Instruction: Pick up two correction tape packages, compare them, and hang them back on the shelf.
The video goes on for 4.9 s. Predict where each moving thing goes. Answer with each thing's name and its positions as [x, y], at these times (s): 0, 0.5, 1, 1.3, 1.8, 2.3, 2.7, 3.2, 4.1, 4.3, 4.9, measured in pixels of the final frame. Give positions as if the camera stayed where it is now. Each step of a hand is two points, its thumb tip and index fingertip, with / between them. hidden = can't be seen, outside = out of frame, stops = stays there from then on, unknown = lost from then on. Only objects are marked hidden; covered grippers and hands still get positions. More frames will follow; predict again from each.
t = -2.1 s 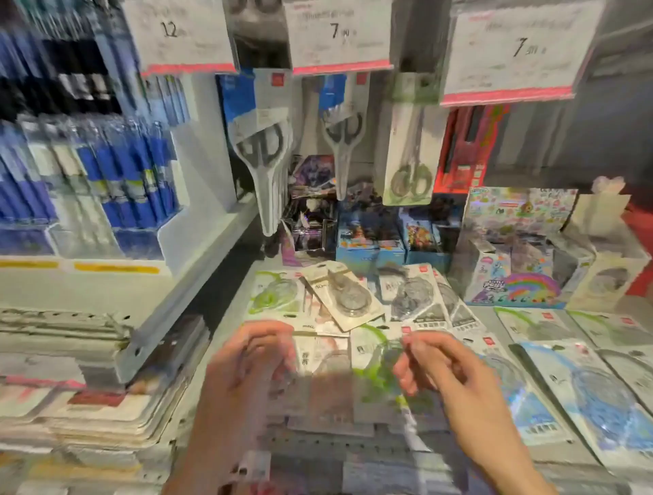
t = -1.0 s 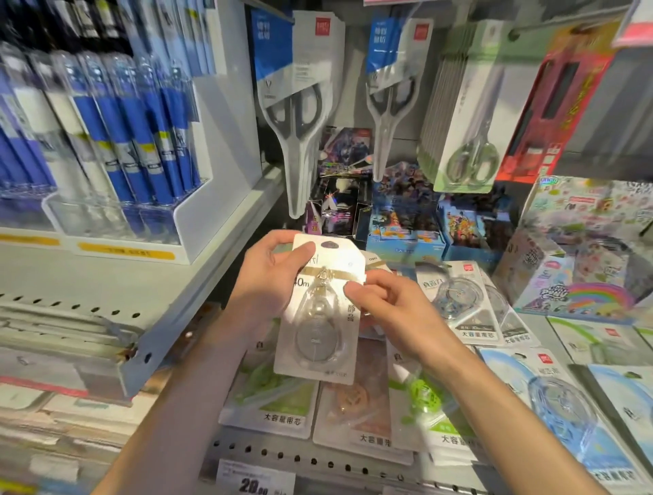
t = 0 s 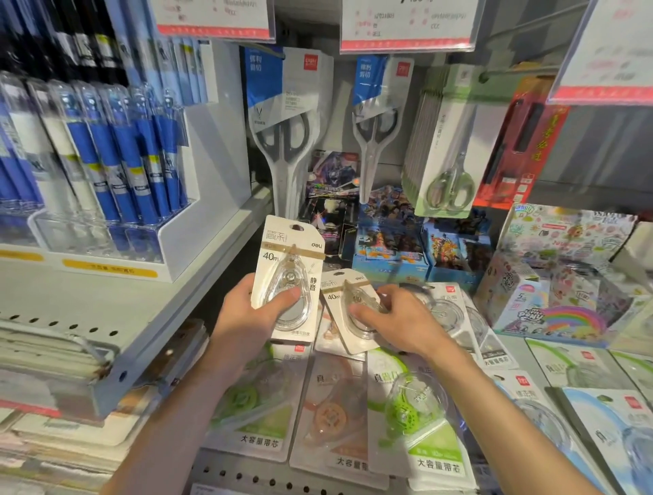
cream 40m correction tape package: [288, 281] [291, 275] [395, 296] [591, 347] outside outside outside outside outside outside outside
cream 40m correction tape package: [355, 309] [377, 282] [604, 374] outside hidden hidden hidden hidden hidden hidden hidden
left hand: [297, 292]/[287, 282] [303, 291]/[291, 277] [399, 333]/[399, 300] [610, 397]/[590, 348] outside outside outside outside outside outside outside
right hand: [349, 304]/[367, 303] [367, 290]/[384, 273] [515, 371]/[527, 334] outside outside outside outside outside outside outside outside

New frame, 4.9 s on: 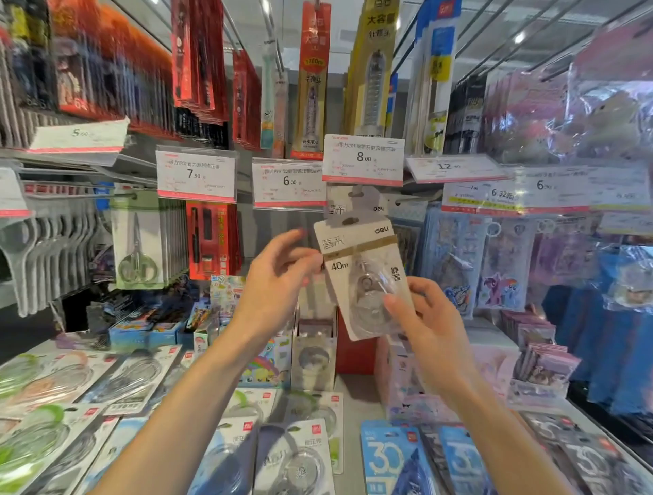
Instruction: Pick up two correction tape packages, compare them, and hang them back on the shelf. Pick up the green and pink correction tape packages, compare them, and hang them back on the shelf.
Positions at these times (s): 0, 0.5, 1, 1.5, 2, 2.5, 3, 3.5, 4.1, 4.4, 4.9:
cream 40m correction tape package: [365, 278] [388, 253] [370, 255] [352, 247] [350, 243] [344, 250] stops
green correction tape package: [16, 376] [16, 376] [16, 376] [16, 376] [16, 376] [16, 376] [16, 376] [16, 376] [16, 376] [16, 378] [22, 356]
left hand: [317, 254]/[308, 231] [293, 213]/[288, 195] [291, 211]/[288, 195] [325, 243]/[310, 227] [326, 241]/[324, 231] [301, 275]/[296, 261] [159, 455]/[164, 455] outside outside [25, 377]/outside [19, 357]/[22, 338]
right hand: [388, 294]/[389, 286] [418, 267]/[416, 254] [396, 261]/[398, 255] [364, 263]/[381, 257] [352, 257]/[360, 249] [389, 302]/[394, 295] [336, 460]/[332, 462] [157, 445]/[146, 447] [70, 371]/[49, 374] [40, 387]/[62, 375] [56, 364]/[74, 348]

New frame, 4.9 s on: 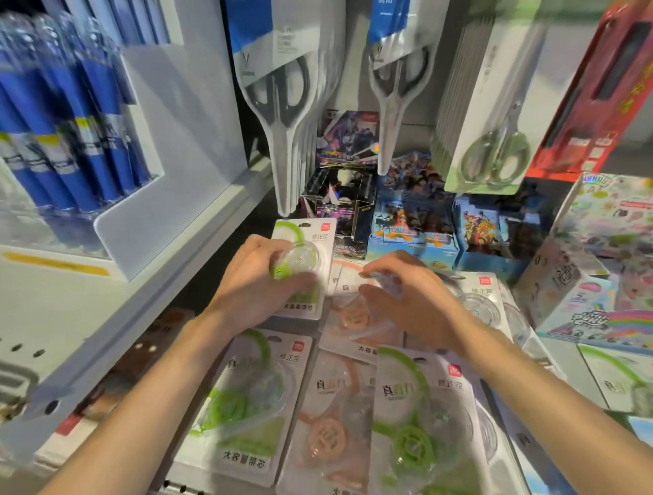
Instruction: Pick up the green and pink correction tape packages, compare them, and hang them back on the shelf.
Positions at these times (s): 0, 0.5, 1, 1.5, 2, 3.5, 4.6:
green correction tape package: [299, 267] [356, 247] [298, 242] [290, 246] [288, 236] outside hidden
pink correction tape package: [360, 311] [360, 311] [360, 311] [356, 301] [360, 256] hidden hidden
left hand: [317, 276]/[299, 247] [349, 252]/[316, 208] [300, 249]/[292, 235] [292, 251]/[284, 239] [303, 250]/[292, 234] unknown
right hand: [361, 289]/[362, 266] [377, 241]/[381, 235] [384, 259]/[385, 255] [375, 259]/[383, 253] [389, 195]/[402, 182] unknown

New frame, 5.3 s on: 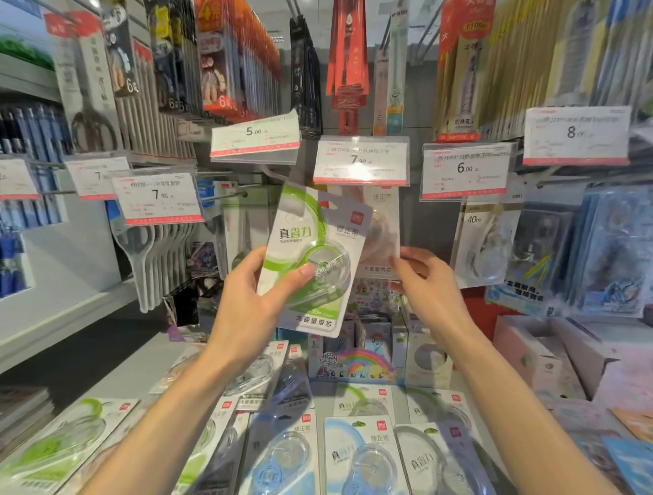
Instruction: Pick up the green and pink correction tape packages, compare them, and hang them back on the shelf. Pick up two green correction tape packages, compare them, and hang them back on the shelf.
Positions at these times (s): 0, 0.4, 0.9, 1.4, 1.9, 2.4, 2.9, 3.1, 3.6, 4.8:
green correction tape package: [313, 259] [357, 270] [387, 268] [366, 222] [365, 227] [356, 230] [354, 222] stops
pink correction tape package: [374, 233] [364, 197] [364, 197] hidden hidden hidden hidden hidden hidden hidden
green correction tape package: [63, 441] [63, 441] [63, 441] [63, 441] [63, 441] [63, 441] [63, 441] [63, 441] [62, 443] [235, 369]
green correction tape package: [204, 439] [204, 439] [204, 439] [204, 439] [204, 439] [204, 439] [204, 439] [204, 439] [204, 439] [187, 454]
left hand: [312, 266]/[302, 248] [349, 271]/[347, 262] [337, 188]/[337, 179] [332, 173]/[328, 164] [328, 178]/[332, 186] [314, 219]/[321, 214] [175, 321]/[178, 315] [106, 355]/[114, 347] [79, 455]/[63, 437] [193, 398]/[180, 409]
right hand: [391, 252]/[392, 251] [370, 280]/[383, 262] [399, 275]/[414, 257] [382, 222]/[403, 208] [379, 221]/[390, 232] [368, 264]/[374, 264] [300, 338]/[297, 340] [235, 360]/[231, 368] [169, 388]/[161, 389] [234, 357]/[236, 354]

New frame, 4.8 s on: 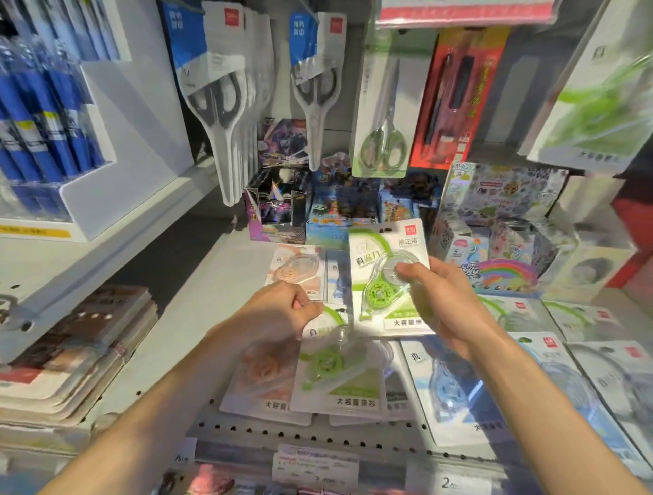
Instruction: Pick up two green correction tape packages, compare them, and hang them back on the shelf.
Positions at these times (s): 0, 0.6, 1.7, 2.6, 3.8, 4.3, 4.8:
green correction tape package: [391, 279] [390, 268] outside outside outside outside outside
green correction tape package: [340, 362] [338, 298] [611, 137] outside outside outside outside
left hand: [322, 305]/[305, 315] [317, 230]/[321, 243] [610, 131]/[565, 106] outside outside outside outside
right hand: [394, 265]/[385, 261] [402, 259]/[390, 253] outside outside outside outside outside

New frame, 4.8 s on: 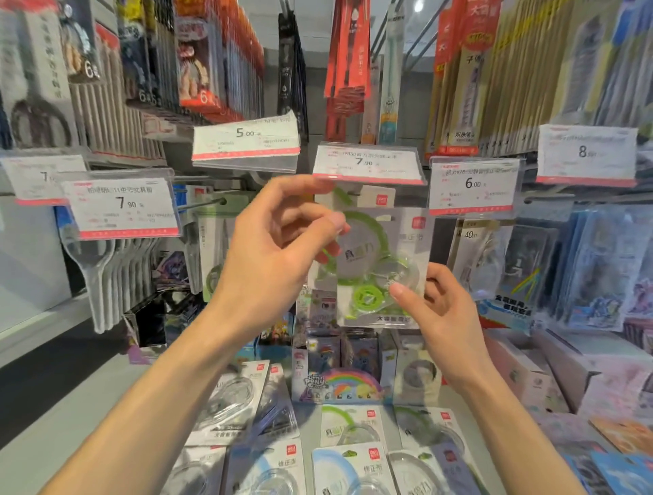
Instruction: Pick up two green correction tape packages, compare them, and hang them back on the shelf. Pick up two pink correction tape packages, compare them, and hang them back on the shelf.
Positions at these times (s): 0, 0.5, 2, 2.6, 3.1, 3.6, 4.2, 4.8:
green correction tape package: [382, 267] [360, 245] [353, 240] [366, 238] stops
pink correction tape package: [165, 398] [165, 398] [165, 398] [165, 398] [153, 396] [147, 385] [173, 396] [206, 407]
pink correction tape package: hidden hidden hidden outside outside outside outside [85, 474]
left hand: [337, 217]/[329, 190] [326, 216]/[322, 189] [319, 237]/[313, 219] [202, 318]/[206, 311] [155, 401]/[151, 383] [153, 390]/[153, 361] [128, 441]/[139, 388] [89, 476]/[93, 451]
right hand: [395, 284]/[399, 267] [371, 252]/[382, 233] [361, 258]/[377, 243] [328, 349]/[326, 351] [222, 400]/[217, 400] [198, 401]/[198, 397] [172, 382]/[191, 370] [204, 390]/[218, 376]

